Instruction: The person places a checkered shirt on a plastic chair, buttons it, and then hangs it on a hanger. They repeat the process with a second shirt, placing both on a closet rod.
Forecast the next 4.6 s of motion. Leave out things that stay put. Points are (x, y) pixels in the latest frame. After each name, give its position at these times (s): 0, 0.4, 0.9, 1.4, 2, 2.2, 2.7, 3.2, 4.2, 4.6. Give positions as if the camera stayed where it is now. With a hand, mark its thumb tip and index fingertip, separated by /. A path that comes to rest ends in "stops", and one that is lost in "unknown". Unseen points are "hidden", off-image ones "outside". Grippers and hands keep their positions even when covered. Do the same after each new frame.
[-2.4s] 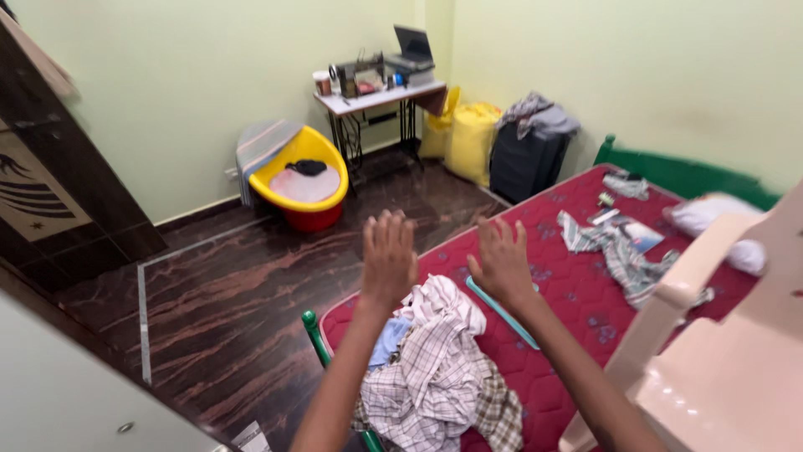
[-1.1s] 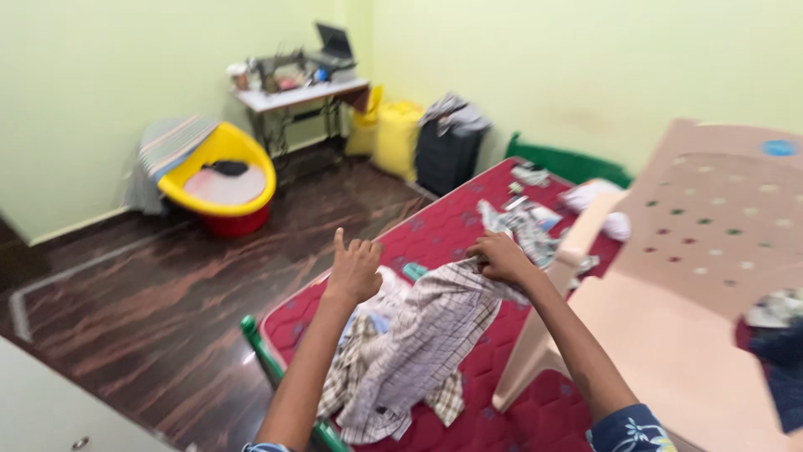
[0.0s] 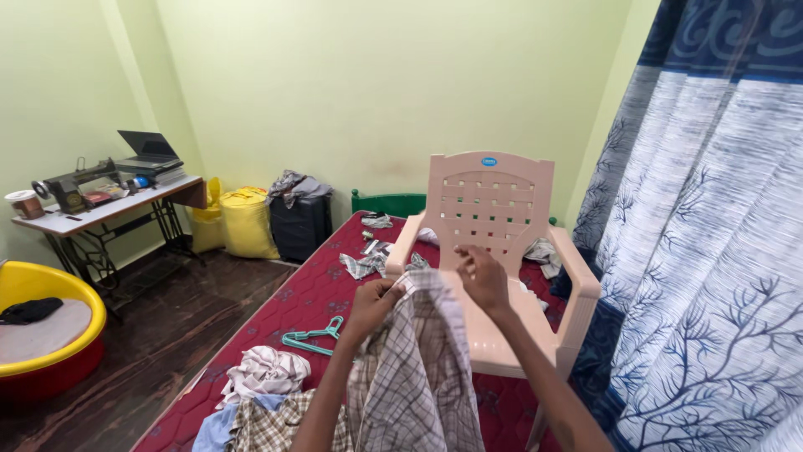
white checkered shirt: (417, 370) (431, 381) (479, 348) (485, 344) (495, 337) (494, 335) (491, 341) (493, 326) (488, 333) (483, 337)
left hand: (403, 285)/(402, 294) (429, 277)/(423, 278) (454, 295)/(438, 258) (472, 295)/(472, 275) (457, 275)/(444, 268) (452, 268)/(446, 261) (470, 273)/(476, 269) (481, 267)/(478, 259) (469, 282)/(465, 269) (417, 327)/(416, 319)
right hand: (457, 268)/(455, 254) (441, 355)/(447, 335) (519, 298)/(526, 296) (512, 347)/(525, 345) (579, 305)/(584, 298) (590, 304)/(593, 298) (600, 316)/(599, 307) (566, 298)/(575, 287) (540, 312)/(554, 296) (473, 342)/(482, 337)

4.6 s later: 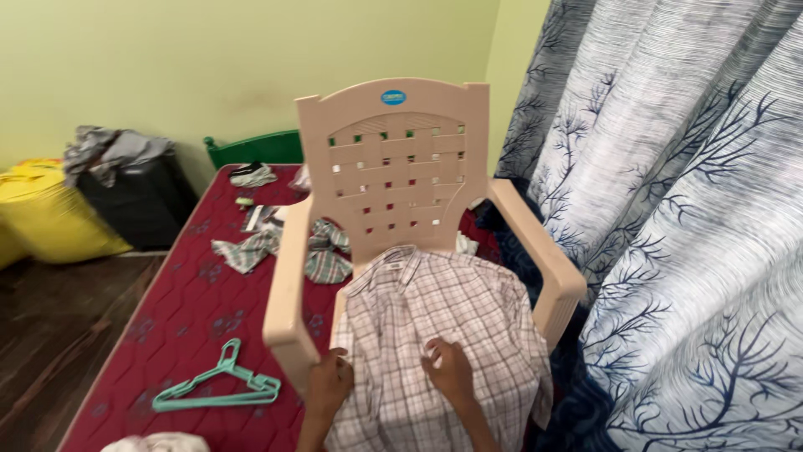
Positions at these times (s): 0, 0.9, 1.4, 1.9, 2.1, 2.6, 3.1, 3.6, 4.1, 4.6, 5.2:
white checkered shirt: (433, 345) (442, 368) (440, 371) (437, 369) (434, 369) (437, 356) (433, 336) (435, 334) (437, 338) (431, 329) (423, 326)
left hand: (349, 360)/(345, 348) (357, 361)/(355, 362) (366, 360)/(347, 366) (340, 333)/(326, 330) (344, 331)/(326, 326) (356, 319)/(354, 315) (348, 302)/(345, 298) (352, 285)/(350, 270) (337, 296)/(329, 308) (335, 290)/(327, 276) (364, 277)/(354, 272)
right hand: (423, 356)/(431, 346) (399, 375)/(399, 385) (420, 353)/(417, 342) (466, 386)/(464, 377) (461, 400)/(467, 396) (426, 327)/(423, 327) (441, 282)/(441, 267) (461, 279)/(467, 269) (395, 291)/(396, 292) (411, 288)/(410, 287) (396, 292)/(404, 290)

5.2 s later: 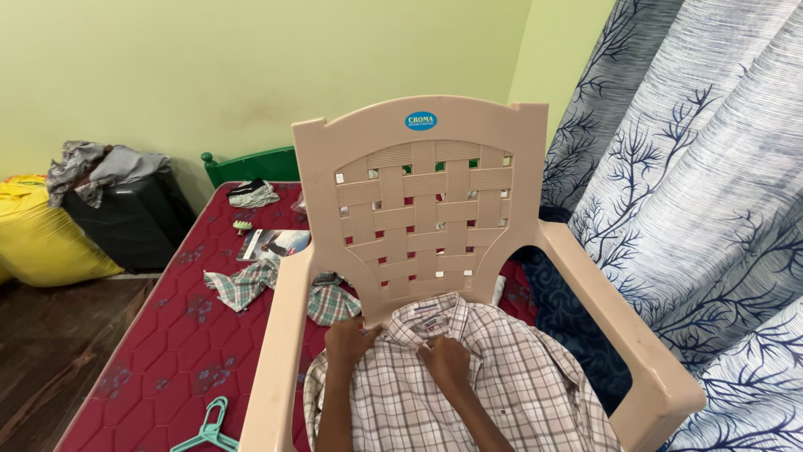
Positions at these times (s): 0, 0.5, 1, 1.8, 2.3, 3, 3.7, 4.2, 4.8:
white checkered shirt: (452, 389) (460, 388) (463, 407) (463, 442) (455, 441) (454, 438) (447, 431) (464, 418) (459, 404)
left hand: (381, 328)/(369, 320) (385, 320)/(382, 304) (387, 401)/(379, 384) outside outside outside/(422, 437) (431, 410)/(421, 423) (395, 399)/(390, 394) (394, 401)/(383, 389)
right hand: (419, 346)/(428, 342) (424, 342)/(430, 318) (459, 370)/(459, 351) outside outside outside (446, 388)/(448, 386) (413, 346)/(425, 331) (406, 303)/(401, 301)

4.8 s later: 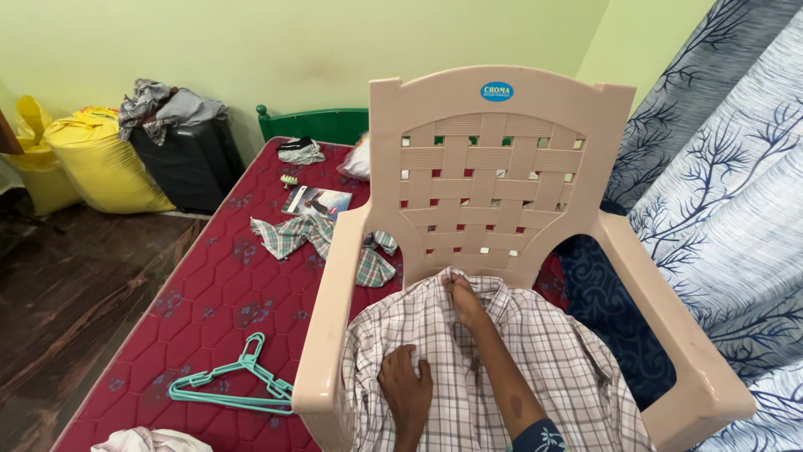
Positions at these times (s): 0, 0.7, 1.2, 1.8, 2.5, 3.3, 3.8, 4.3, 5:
white checkered shirt: (483, 374) (485, 378) (478, 374) (480, 370) (471, 399) stops
teal plastic hanger: (238, 382) (238, 382) (238, 382) (238, 382) (238, 382) (238, 382) (238, 382) (238, 382) (282, 378)
left hand: (423, 361)/(413, 349) (435, 368)/(418, 352) (432, 368)/(418, 356) (436, 368)/(419, 356) (438, 387)/(435, 371) (432, 358)/(418, 314) (173, 341)/(139, 301) (175, 397)/(166, 369) (230, 432)/(227, 410)
right hand: (440, 273)/(436, 271) (492, 332)/(486, 320) (468, 317)/(465, 304) (463, 313)/(463, 304) (499, 407)/(501, 386) (483, 337)/(486, 299) (255, 341)/(241, 298) (256, 386)/(252, 362) (312, 414)/(315, 413)

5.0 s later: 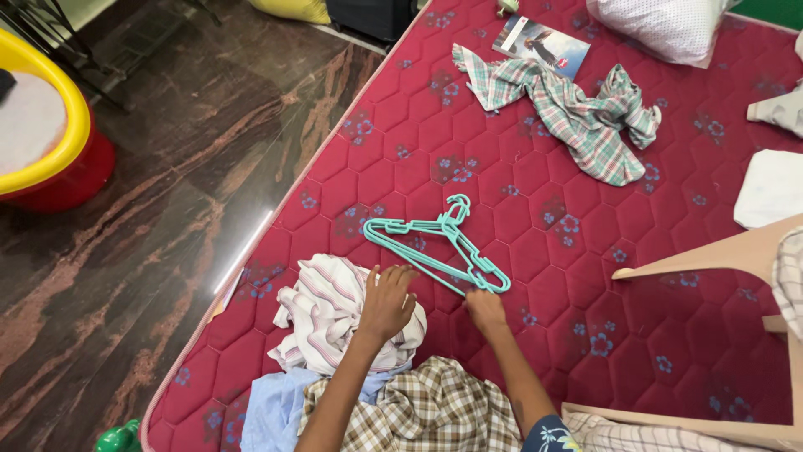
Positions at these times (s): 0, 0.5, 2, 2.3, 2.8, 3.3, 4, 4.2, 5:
white checkered shirt: (772, 377) (772, 377) (772, 377) (772, 377) (737, 359) (787, 383) (796, 362) (789, 357) outside
teal plastic hanger: (439, 251) (460, 188) outside (788, 186) (774, 178) (794, 228) outside outside outside
left hand: (413, 298)/(414, 275) (415, 294)/(411, 270) (740, 236)/(731, 242) (705, 191)/(700, 199) (681, 188)/(670, 195) (708, 244)/(710, 247) (782, 317)/(734, 311) (755, 290)/(698, 288) (763, 266)/(744, 266)
right hand: (468, 300)/(471, 300) (469, 269)/(474, 266) outside (798, 357)/(799, 332) (771, 262)/(774, 260) outside outside outside outside

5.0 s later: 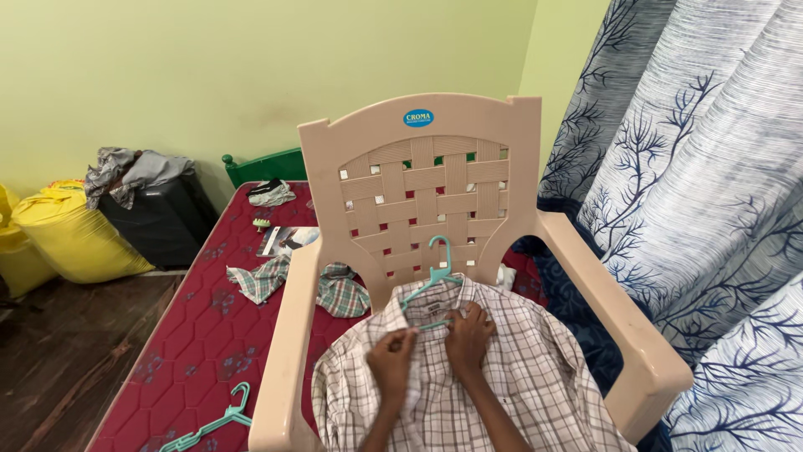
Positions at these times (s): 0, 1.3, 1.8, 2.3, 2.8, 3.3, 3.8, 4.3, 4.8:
left hand: (409, 332)/(407, 336) (431, 333)/(427, 334) (430, 330)/(427, 329) (431, 321)/(431, 316) (428, 320)/(430, 316) (437, 318)/(430, 314) (425, 316)/(426, 321) (423, 323)/(432, 331) (426, 336)/(424, 337)
right hand: (451, 323)/(450, 317) (443, 326)/(454, 328) (456, 324)/(454, 331) (443, 325)/(441, 324) (439, 322)/(437, 321) (440, 323)/(438, 320) (438, 324)/(435, 321) (436, 327)/(437, 327) (451, 341)/(455, 340)

